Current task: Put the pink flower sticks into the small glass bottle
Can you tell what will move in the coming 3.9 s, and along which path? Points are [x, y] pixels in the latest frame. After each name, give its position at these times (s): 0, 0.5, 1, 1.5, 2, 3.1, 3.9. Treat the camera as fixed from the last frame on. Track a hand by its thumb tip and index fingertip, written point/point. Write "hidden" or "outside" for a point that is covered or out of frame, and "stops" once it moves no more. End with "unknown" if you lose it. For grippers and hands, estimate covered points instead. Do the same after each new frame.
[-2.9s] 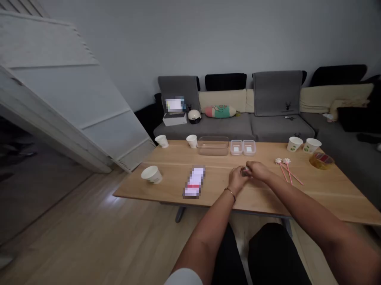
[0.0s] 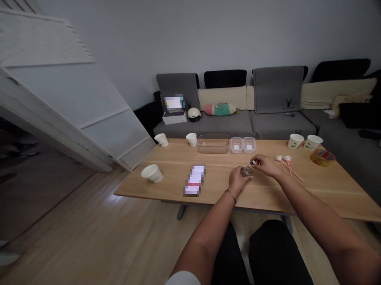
small round bottle cap: [254, 162] [277, 168] stops
pink stick with white flower: [282, 165] [282, 165] [282, 165] [282, 166] [264, 152] [245, 160] [245, 160]
pink stick with white flower: [289, 167] [289, 167] [289, 167] [289, 167] [289, 167] [290, 168] [266, 152]
right hand: [254, 166]/[251, 163] [275, 171]/[274, 168] [281, 167]/[282, 164] [281, 161]/[285, 167] [264, 149]/[265, 152] [284, 160]/[286, 163] [268, 146]/[268, 149]

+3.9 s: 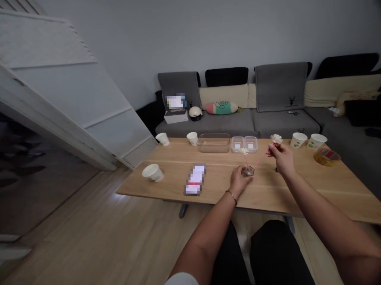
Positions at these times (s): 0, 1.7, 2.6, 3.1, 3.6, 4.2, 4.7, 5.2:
pink stick with white flower: [267, 152] [253, 156] stops
plain pink stick: hidden [284, 162] [258, 158] [255, 163] [254, 156] stops
left hand: [253, 178]/[247, 171] [252, 178]/[246, 170] [254, 178]/[248, 171] [253, 177]/[247, 170] [252, 172]/[247, 166] [248, 176]/[244, 165] [245, 175]/[247, 164] [238, 172]/[238, 174]
right hand: [269, 145]/[270, 148] [282, 160]/[285, 163] [258, 157]/[259, 159] [256, 164]/[255, 165] [251, 170]/[249, 164] [253, 171]/[252, 165] [251, 171]/[250, 163] [263, 170]/[261, 173]

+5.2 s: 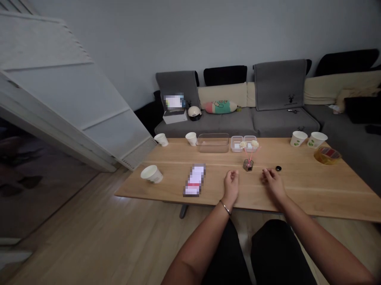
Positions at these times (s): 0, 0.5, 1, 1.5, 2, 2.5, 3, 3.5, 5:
small round bottle cap: [278, 168] [278, 168] [278, 168] [278, 168] [278, 168] [278, 168] [278, 168] [278, 168] [252, 162]
pink stick with white flower: [246, 154] [246, 154] [246, 154] [246, 154] [246, 154] [246, 155] [269, 140] [296, 169] [295, 165]
pink stick with white flower: [252, 154] [252, 154] [252, 154] [252, 154] [252, 154] [252, 154] [275, 141] [299, 169] [298, 166]
plain pink stick: [254, 154] hidden hidden hidden hidden [253, 155] [276, 143] [298, 171] hidden
left hand: [237, 172]/[238, 175] [240, 170]/[237, 177] [240, 177]/[236, 168] [251, 187]/[239, 196] [246, 190]/[238, 199] [246, 183]/[243, 181] [252, 172]/[247, 163] [252, 171]/[246, 161] [256, 172]/[251, 162]
right hand: [264, 170]/[262, 173] [271, 170]/[273, 176] [268, 178]/[269, 171] [260, 191]/[272, 200] [263, 193]/[272, 202] [248, 160]/[252, 156] [268, 143]/[268, 146] [293, 172]/[296, 174] [254, 167]/[252, 165]

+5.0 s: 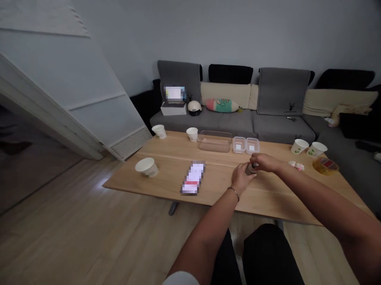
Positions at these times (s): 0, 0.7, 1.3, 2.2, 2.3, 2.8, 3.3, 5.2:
left hand: [256, 175]/[251, 164] [255, 177]/[251, 166] [253, 175]/[249, 169] [249, 172]/[248, 172] [250, 173]/[248, 171] [250, 178]/[246, 169] stops
right hand: [255, 170]/[252, 168] [251, 166]/[254, 167] [249, 163]/[256, 169] [249, 167]/[252, 166] [248, 165]/[252, 166] [248, 171]/[248, 164] [249, 172]/[248, 166] [262, 170]/[255, 163]

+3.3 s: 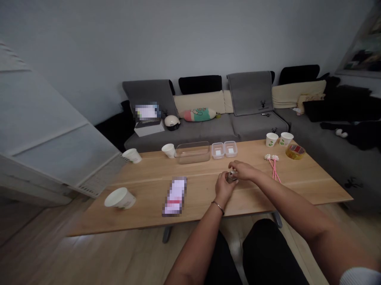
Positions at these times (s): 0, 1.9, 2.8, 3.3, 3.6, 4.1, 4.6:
small round bottle cap: [233, 172] [239, 167] [234, 169] [231, 170] stops
right hand: [231, 175]/[230, 169] [243, 170]/[236, 165] [228, 171]/[233, 169] [232, 175]/[234, 171] [231, 174]/[232, 171] [229, 173]/[231, 170] [232, 169]/[233, 164]

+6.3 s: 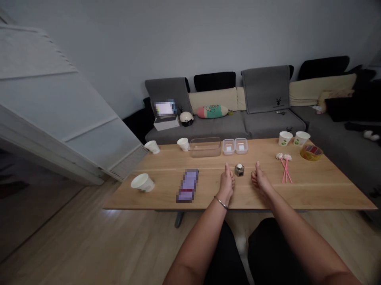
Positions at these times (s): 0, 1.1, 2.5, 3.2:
left hand: [226, 164]/[230, 178] [242, 174]/[239, 170] stops
right hand: [258, 162]/[257, 177] [235, 165]/[241, 166] [239, 170]/[240, 163] [239, 172]/[237, 166]

